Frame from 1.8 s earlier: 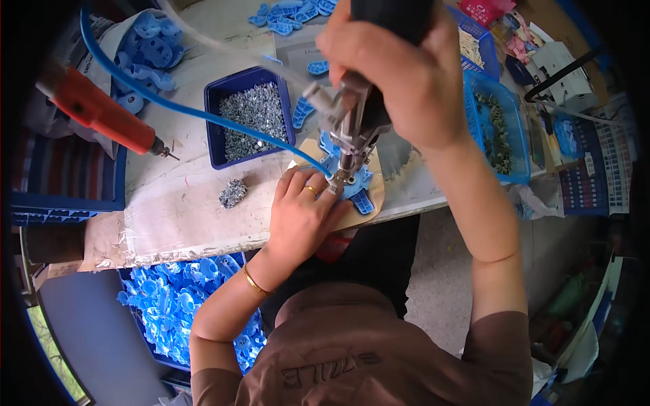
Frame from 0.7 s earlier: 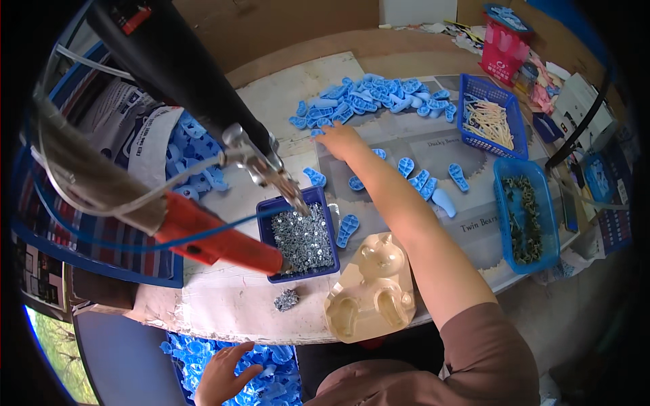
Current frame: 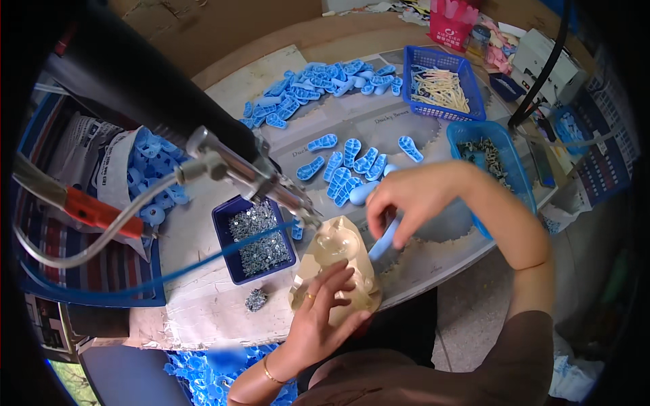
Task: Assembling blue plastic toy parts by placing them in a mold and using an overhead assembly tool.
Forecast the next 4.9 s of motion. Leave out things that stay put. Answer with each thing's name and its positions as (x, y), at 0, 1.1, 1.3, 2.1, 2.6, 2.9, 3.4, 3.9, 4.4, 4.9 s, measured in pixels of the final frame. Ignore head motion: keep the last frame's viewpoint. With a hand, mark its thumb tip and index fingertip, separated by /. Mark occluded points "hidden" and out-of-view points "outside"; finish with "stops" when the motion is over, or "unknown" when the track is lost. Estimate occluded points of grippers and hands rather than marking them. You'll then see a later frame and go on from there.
blue toy body shell: hidden hidden hidden hidden hidden hidden (168, 233) (184, 268) (345, 269) (340, 266)
blue toy leg piece: (384, 242) (308, 306) (313, 296) (313, 311) stops
blue toy leg piece: (351, 152) (340, 151) (367, 273) (362, 291) (363, 296) stops
heap of blue toy body shells: (154, 178) (154, 178) (154, 178) (160, 162) (173, 161) (179, 181) (202, 174) stops
left hand: (364, 311)/(357, 278) (311, 328)/(314, 319) (326, 329)/(322, 311) (168, 187)/(148, 184) (168, 190)/(141, 183) (179, 217)/(154, 201) (148, 229)/(149, 221) (181, 281)/(187, 269) (299, 308)/(304, 290) (323, 316)/(300, 278)
right hand: (402, 245)/(383, 236) (336, 141)/(335, 132) (360, 260)/(358, 247) (365, 274)/(361, 265) (368, 271)/(364, 264) (370, 264)/(367, 255) (366, 264)/(364, 256) (359, 283)/(353, 274) (358, 308)/(336, 302) (348, 302)/(326, 288)

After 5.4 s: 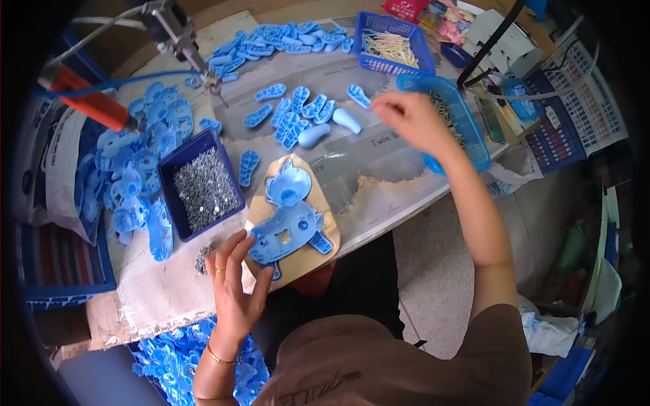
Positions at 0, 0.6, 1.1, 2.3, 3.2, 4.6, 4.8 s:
white plastic link rod: hidden hidden (390, 32) (311, 211) (322, 225) (287, 232) (293, 231)
left hand: (267, 274)/(251, 240) (315, 265)/(321, 245) (325, 252)/(332, 233) (309, 214)/(314, 214) (320, 230)/(310, 229) (278, 244)/(267, 230) (277, 244)/(270, 238)
right hand: (377, 114)/(373, 111) (394, 70)/(390, 67) (391, 41)/(391, 40) (447, 160)/(444, 152) (323, 208)/(322, 214) (308, 224)/(303, 209) (313, 228)/(306, 218)

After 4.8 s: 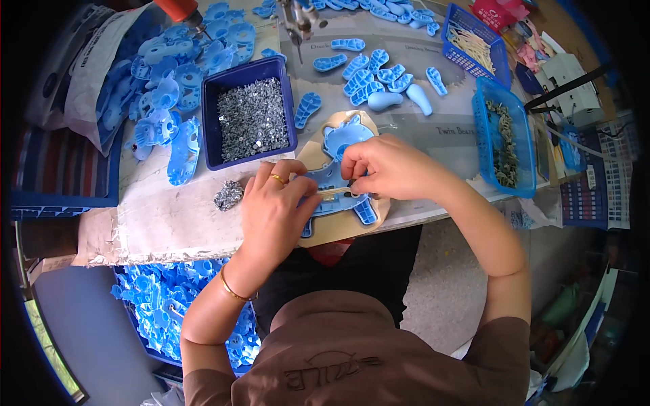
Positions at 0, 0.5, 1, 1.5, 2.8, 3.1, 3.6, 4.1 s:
orange electric screwdriver: (178, 8) (178, 8) (243, 11) (296, 7) (330, 58) (314, 78) (309, 90) hidden
blue toy body shell: (338, 173) (338, 173) (338, 173) (338, 173) (332, 190) (327, 198) (321, 201) (339, 176)
left hand: (313, 200)/(309, 192) (306, 198)/(302, 174) (264, 137)/(254, 132) (275, 141)/(266, 139) (314, 201)/(298, 164) (319, 216)/(296, 161) (320, 214)/(295, 159) (316, 221)/(306, 190)
right hand: (356, 194)/(352, 181) (164, 177)/(155, 66) (166, 59)/(180, 20) (236, 59)/(229, 31) (243, 144)/(239, 104) (256, 160)/(252, 127) (259, 167)/(257, 144) unknown

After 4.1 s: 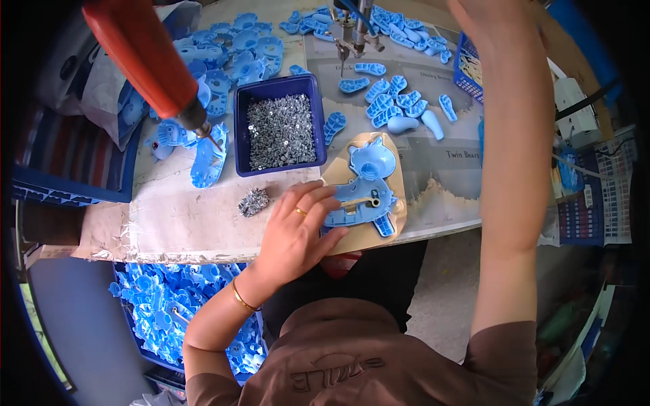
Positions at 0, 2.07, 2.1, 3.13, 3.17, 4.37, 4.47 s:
blue toy leg piece: hidden (394, 100) (396, 99) (318, 194) (318, 194) (323, 215) (326, 215)
blue toy leg piece: hidden hidden hidden hidden hidden (418, 123) (401, 180)
bunch of blue toy leg pieces: hidden hidden hidden (327, 31) (324, 31) (370, 60) (370, 60)
left hand: (340, 230)/(335, 201) (231, 295)/(220, 262) (253, 290)/(247, 259) (311, 232)/(312, 212) (311, 231)/(311, 211) (310, 248)/(324, 230) (316, 250)/(329, 233)

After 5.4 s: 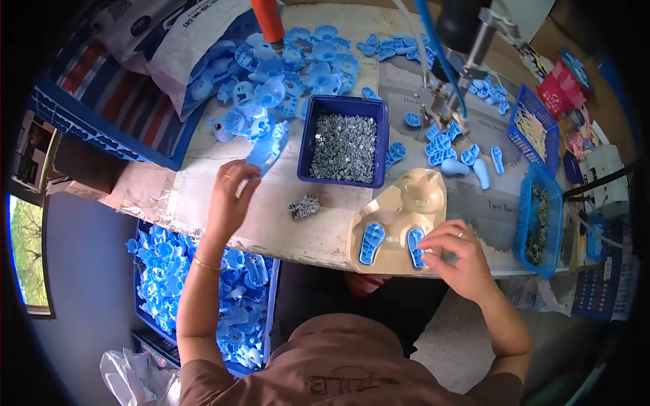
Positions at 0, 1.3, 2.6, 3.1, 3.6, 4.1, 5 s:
blue toy body shell: (267, 147) (428, 198) (403, 219) (403, 217) (414, 216) stops
white plastic link rod: hidden hidden hidden hidden hidden (531, 126) (425, 233)
left hand: (255, 181)/(253, 174) (379, 248)/(376, 210) (249, 284)/(247, 280) (233, 205)/(234, 198) (230, 251)/(228, 253) (300, 251)/(291, 251) (430, 241)/(437, 232)
right hand: (425, 261)/(423, 248) (451, 222)/(431, 206) (410, 260)/(390, 246) (418, 257)/(406, 242) (541, 150)/(540, 144) (532, 129)/(533, 127) (544, 218)/(546, 213)

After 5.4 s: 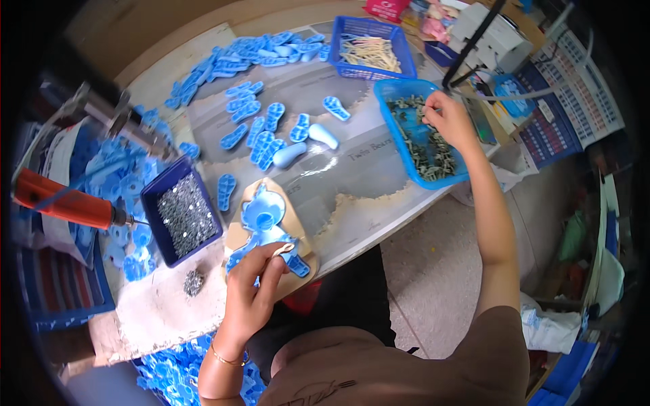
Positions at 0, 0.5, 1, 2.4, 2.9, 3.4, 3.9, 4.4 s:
orange electric screwdriver: (66, 201) (66, 201) (66, 201) (66, 201) (66, 201) (95, 203) (118, 202) (126, 221)
blue toy body shell: (264, 233) (264, 233) (264, 233) (264, 233) (258, 270) (251, 254) stops
white plastic link rod: (283, 250) (281, 254) (286, 266) (267, 257) stops
left hand: (280, 260)/(286, 248) (279, 261)/(275, 259) (284, 270)/(273, 265) (257, 267)/(249, 259) (253, 262)/(242, 256) (207, 227)/(198, 223) (214, 234)/(206, 235) (236, 252)/(226, 252)
right hand: (421, 112)/(424, 110) (298, 249)/(284, 240) (290, 257)/(283, 252) (287, 247)/(281, 237) (180, 241)/(163, 219) (95, 212)/(94, 176) (126, 224)/(121, 195) (138, 247)/(135, 222)

